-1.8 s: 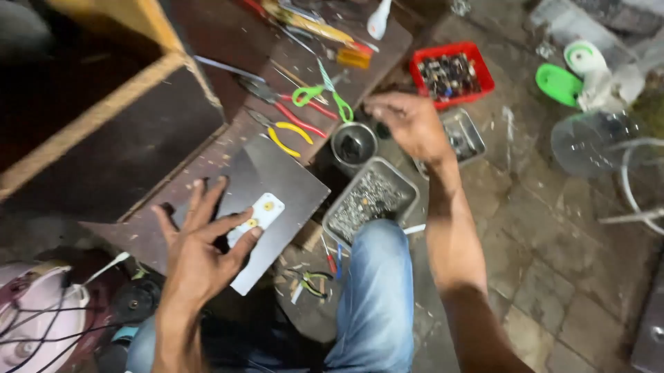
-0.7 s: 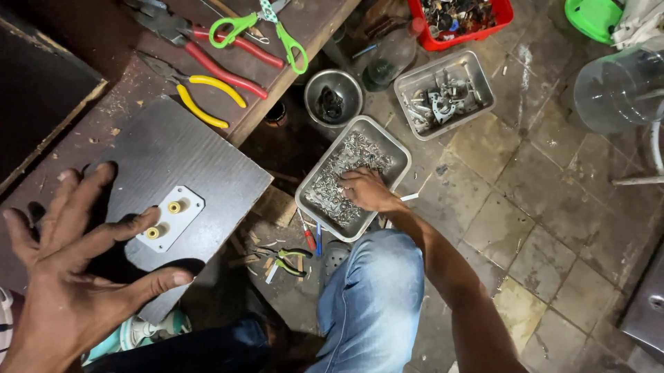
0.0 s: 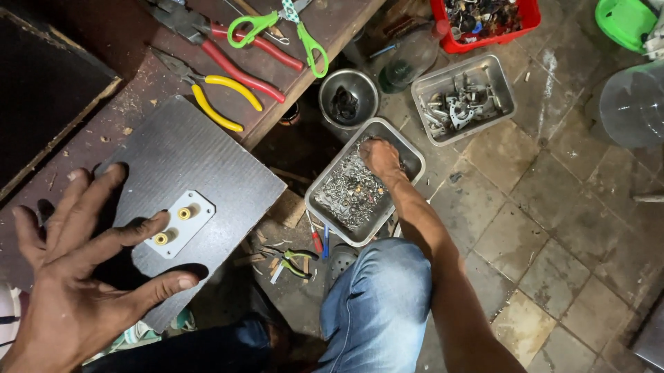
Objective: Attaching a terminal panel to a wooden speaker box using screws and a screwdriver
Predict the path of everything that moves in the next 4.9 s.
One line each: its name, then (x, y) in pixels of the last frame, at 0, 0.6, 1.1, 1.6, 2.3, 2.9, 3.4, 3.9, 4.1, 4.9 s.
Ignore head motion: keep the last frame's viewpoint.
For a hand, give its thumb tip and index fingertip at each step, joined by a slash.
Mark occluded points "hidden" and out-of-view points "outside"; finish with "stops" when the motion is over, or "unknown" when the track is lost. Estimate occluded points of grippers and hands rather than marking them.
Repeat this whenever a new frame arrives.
small metal screw: hidden hidden hidden (385, 161) (281, 195) (213, 167) (194, 167) (152, 198) (150, 197) (183, 179)
left hand: (183, 285)/(163, 221) (184, 285)/(158, 221) (184, 287)/(158, 224) (185, 285)/(162, 223) (197, 311)/(159, 234) (168, 331)/(140, 243) (155, 326)/(127, 237) (156, 315)/(121, 236) (160, 309)/(124, 232) (159, 320)/(121, 235)
right hand: (362, 156)/(358, 149) (373, 158)/(367, 157) (365, 164)/(355, 154) (388, 167)/(395, 161) (293, 207)/(281, 195) (219, 172)/(211, 157) (198, 172)/(188, 150) (171, 197)/(154, 203) (170, 195)/(154, 204) (189, 183)/(186, 180)

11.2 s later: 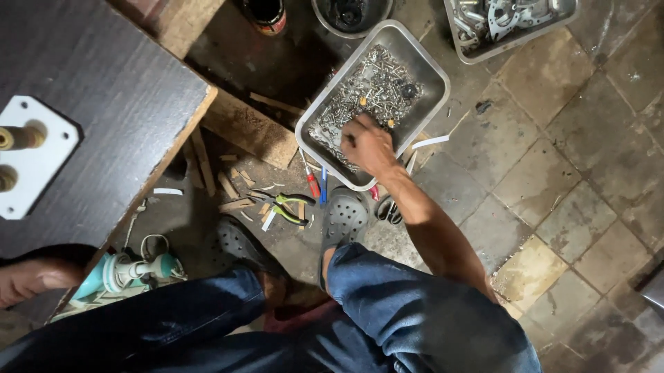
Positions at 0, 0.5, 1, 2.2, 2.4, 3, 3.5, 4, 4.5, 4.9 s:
small metal screw: hidden (384, 139) (390, 158) outside outside outside outside outside (19, 113) hidden
right hand: (341, 147)/(345, 142) (392, 146)/(388, 138) (393, 168)/(389, 161) outside outside outside outside (5, 133)/(10, 93) (52, 113)/(49, 54) outside

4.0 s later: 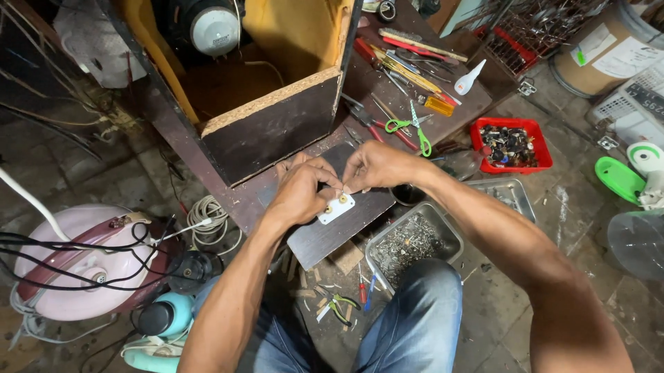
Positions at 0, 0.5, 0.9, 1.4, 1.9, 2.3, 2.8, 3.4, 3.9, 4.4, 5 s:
red-handled screwdriver: (376, 61) (376, 61) (376, 61) (371, 55) (429, 66) (371, 153) (361, 154) (362, 155) (363, 159) (357, 165) (358, 163)
right hand: (347, 194)/(346, 185) (348, 193)/(358, 179) (355, 164)/(358, 158) (376, 64)/(378, 68) (406, 84)/(416, 64) (360, 164)/(364, 137) (350, 169)/(362, 133) (358, 163)/(371, 126) (355, 163)/(366, 131) (344, 171)/(357, 145) (357, 162)/(359, 144)

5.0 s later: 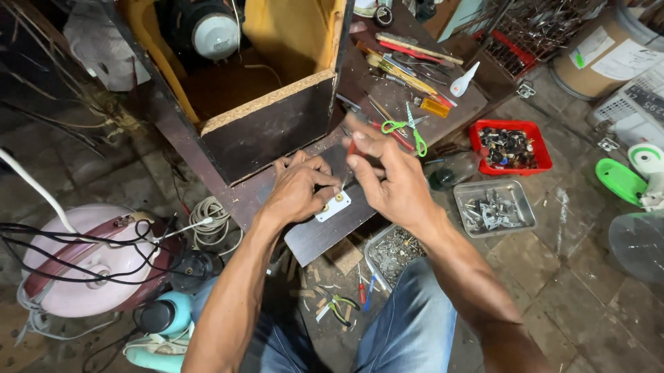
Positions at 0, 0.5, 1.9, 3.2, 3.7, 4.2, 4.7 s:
right hand: (351, 158)/(352, 141) (349, 155)/(347, 137) (353, 150)/(349, 133) (361, 155)/(366, 133) (360, 153)/(359, 140) (351, 153)/(356, 118) (337, 145)/(349, 125)

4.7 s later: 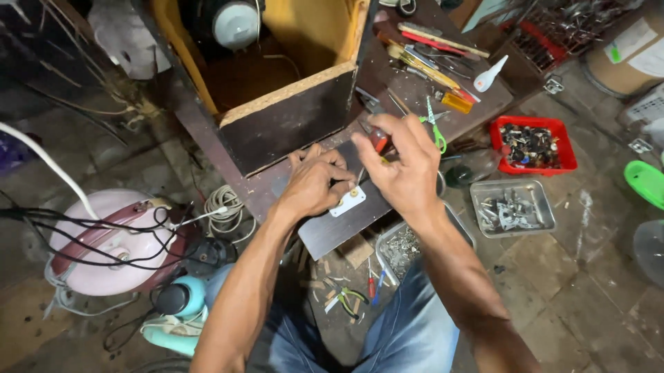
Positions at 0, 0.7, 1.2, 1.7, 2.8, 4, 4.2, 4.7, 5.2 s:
red-handled screwdriver: (375, 150) (375, 155) (373, 157) (371, 157) (372, 163) (371, 163) (373, 155) (374, 162) (376, 161)
right hand: (358, 138)/(370, 118) (360, 156)/(373, 118) (379, 149)/(372, 121) (369, 149)/(377, 118) (383, 156)/(375, 122) (380, 158)/(369, 121) (361, 148)/(379, 133) (378, 147)/(382, 125) (381, 149)/(377, 117)

